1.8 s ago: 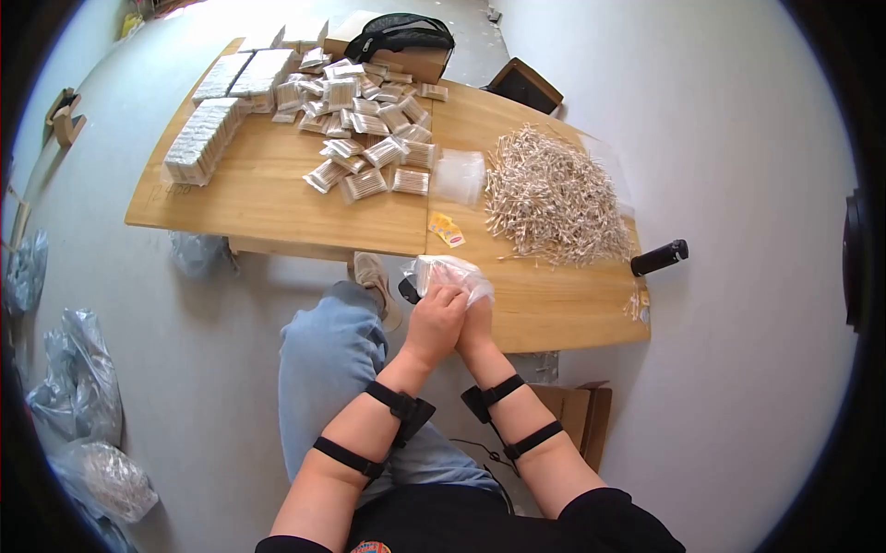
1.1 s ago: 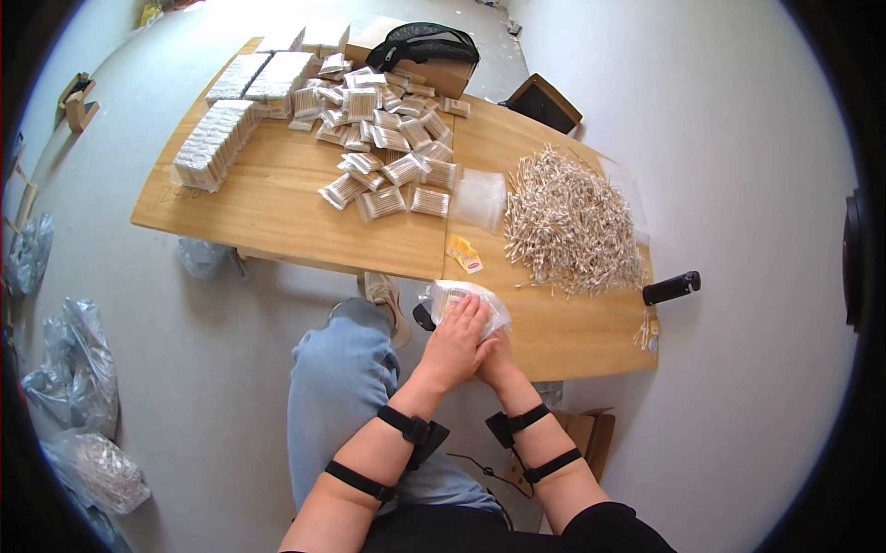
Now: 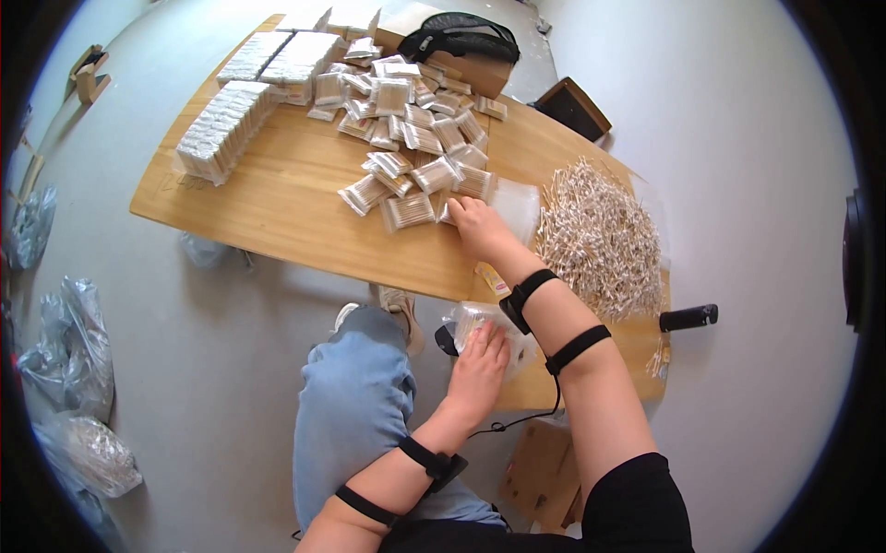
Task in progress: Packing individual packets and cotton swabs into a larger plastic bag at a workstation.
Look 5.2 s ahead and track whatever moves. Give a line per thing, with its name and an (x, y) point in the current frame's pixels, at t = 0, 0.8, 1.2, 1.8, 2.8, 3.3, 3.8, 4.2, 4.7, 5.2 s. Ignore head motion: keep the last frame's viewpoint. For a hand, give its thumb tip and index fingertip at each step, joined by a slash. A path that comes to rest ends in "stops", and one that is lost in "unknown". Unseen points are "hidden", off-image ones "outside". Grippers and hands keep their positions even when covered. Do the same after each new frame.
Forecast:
large clear plastic bag: (489, 336) (492, 335) (490, 332) (485, 329) (498, 338) (503, 340) (501, 347) (502, 349) (504, 340) (509, 348)
small packet of cotton swabs: (451, 212) (507, 368) (509, 351) (508, 342) (524, 348) (527, 352) hidden hidden hidden hidden
small packet of cotton swabs: (408, 212) (408, 212) (408, 212) (408, 212) (408, 212) (408, 212) (408, 212) (402, 227) (548, 369) (522, 384)
left hand: (498, 365)/(505, 338) (486, 346)/(495, 326) (483, 345)/(498, 326) (484, 349)/(497, 333) (493, 363)/(496, 360) (499, 367)/(502, 363) (508, 371)/(511, 362) (511, 376)/(515, 366) (484, 359)/(492, 323) (485, 373)/(496, 338)
right hand: (463, 225)/(452, 202) (517, 367)/(519, 356) (504, 354)/(512, 337) (498, 353)/(517, 330) (523, 364)/(531, 360) (526, 368)/(534, 362) (457, 252)/(446, 224) (423, 229)/(413, 220) (553, 369)/(544, 358) (530, 378)/(522, 368)

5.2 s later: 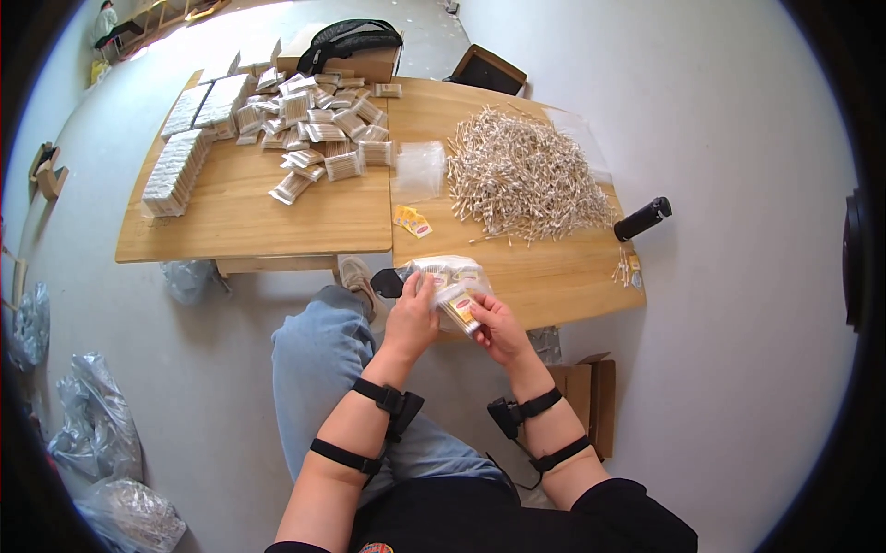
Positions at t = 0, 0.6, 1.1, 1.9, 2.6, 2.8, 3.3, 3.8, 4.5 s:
large clear plastic bag: (446, 283) (442, 278) (438, 275) (433, 268) (429, 275) (437, 281) (445, 280) (453, 303) (450, 307)
small packet of cotton swabs: (460, 308) (449, 290) hidden hidden hidden hidden hidden hidden hidden
left hand: (431, 312)/(430, 277) (431, 295)/(428, 270) (441, 304)/(445, 283) (452, 309)/(459, 285) (468, 313)/(467, 282) (448, 292)/(426, 254) (441, 289)/(434, 304) (450, 306)/(445, 323) (434, 292)/(418, 268)
right hand: (472, 304)/(464, 299) (452, 301)/(457, 280) (447, 306)/(450, 284) (431, 286)/(425, 258) (422, 294)/(419, 263) (424, 282)/(421, 257) (436, 292)/(423, 254) (445, 308)/(431, 279) (432, 319)/(426, 294)

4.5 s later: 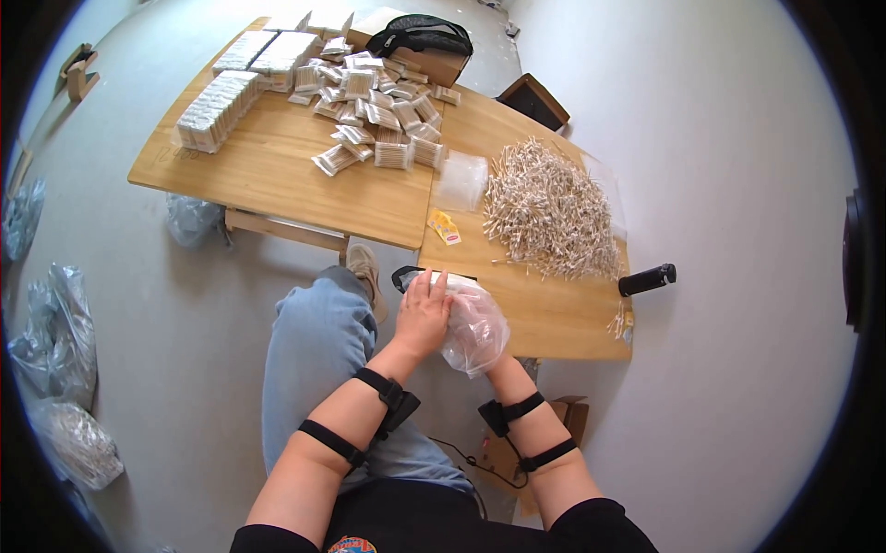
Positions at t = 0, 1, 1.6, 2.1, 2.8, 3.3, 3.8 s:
large clear plastic bag: (464, 318) (470, 316) (469, 321) (471, 313) (456, 301) stops
small packet of cotton swabs: (393, 155) (393, 155) (405, 167) (544, 339) (475, 312) (474, 303) hidden
left hand: (451, 300)/(441, 273) (453, 305)/(454, 278) (450, 311)/(453, 284) (489, 334)/(499, 308) (477, 336)/(484, 327) (480, 339)/(488, 328) (487, 335)/(491, 316)
right hand: (445, 325)/(448, 300) (461, 203)/(458, 190) (414, 173)/(415, 166) (541, 348)/(553, 337) (475, 327)/(481, 314) (468, 327)/(471, 318) (476, 351)/(506, 315)

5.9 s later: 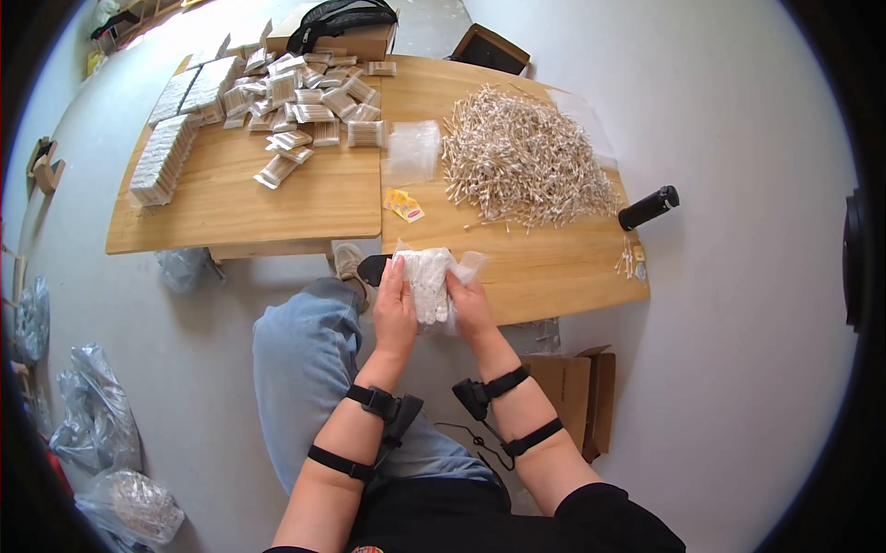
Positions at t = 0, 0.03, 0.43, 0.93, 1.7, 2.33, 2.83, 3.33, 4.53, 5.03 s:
large clear plastic bag: (428, 285) (432, 285) (421, 279) (430, 283) (430, 281) (441, 290) (445, 287) (433, 290) (439, 286) (457, 283)
left hand: (410, 282)/(404, 257) (411, 282)/(405, 257) (431, 285)/(420, 253) unknown
right hand: (449, 273)/(437, 266) (447, 273)/(435, 266) (426, 278)/(424, 265) (458, 280)/(478, 270) (455, 270)/(456, 258) (461, 278)/(456, 260) (459, 280)/(454, 260) (444, 285)/(447, 259) (451, 283)/(458, 258) (472, 266)/(461, 254)

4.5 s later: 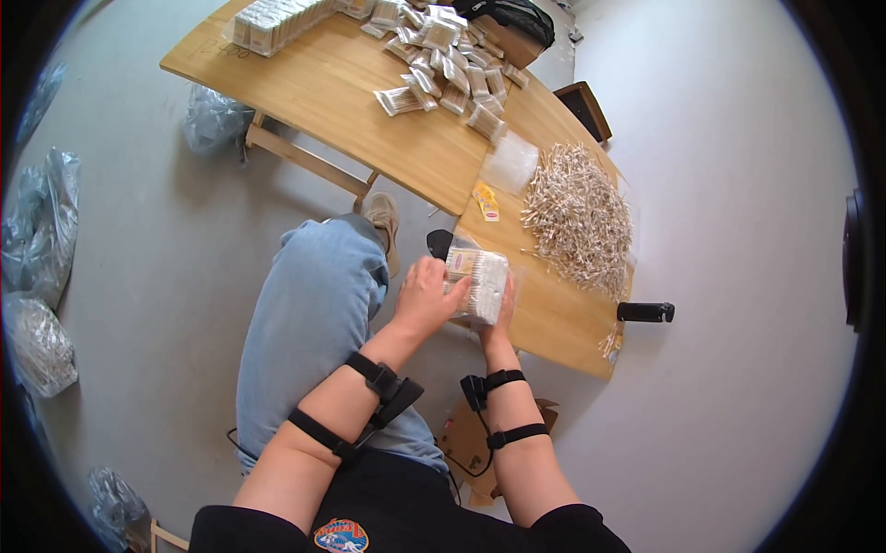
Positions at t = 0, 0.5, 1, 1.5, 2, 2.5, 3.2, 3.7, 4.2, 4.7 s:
left hand: (467, 283)/(444, 276) (489, 285)/(471, 251) (477, 278)/(465, 249) (465, 270)/(434, 243) (467, 278)/(455, 257) (474, 279)/(470, 252) (455, 275)/(448, 259) (465, 281)/(455, 256) (502, 315)/(503, 277) (500, 313)/(504, 277)
right hand: (477, 285)/(493, 267) (505, 281)/(499, 266) (504, 279)/(510, 261) (504, 275)/(485, 253) (502, 281)/(496, 261) (512, 283)/(499, 261) (488, 277)/(489, 257) (486, 273)/(483, 257) (475, 276)/(485, 256) (473, 294)/(482, 274)

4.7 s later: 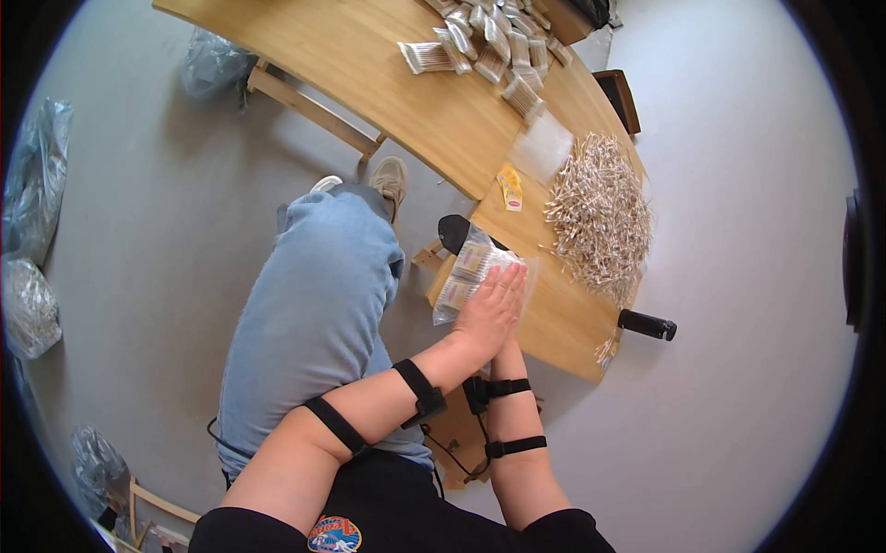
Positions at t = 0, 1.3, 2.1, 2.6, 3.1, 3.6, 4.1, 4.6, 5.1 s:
large clear plastic bag: (478, 278) (491, 281) (489, 282) (498, 287) (487, 288) (471, 283) (468, 278) (476, 278) (479, 274)
left hand: (509, 315)/(520, 277) (447, 264)/(449, 250) (443, 310)/(437, 300) (500, 276)/(482, 233) (485, 275)/(481, 235) (456, 235)/(451, 212) (466, 253)/(453, 219) (478, 271)/(486, 235) (485, 280)/(494, 242)
right hand: (483, 288)/(496, 267) (487, 280)/(503, 261) (489, 276)/(501, 258) (514, 268)/(511, 251) (534, 275)/(508, 244) (516, 271)/(494, 239) (507, 265)/(490, 236) (500, 262)/(487, 234) (491, 254)/(484, 235)

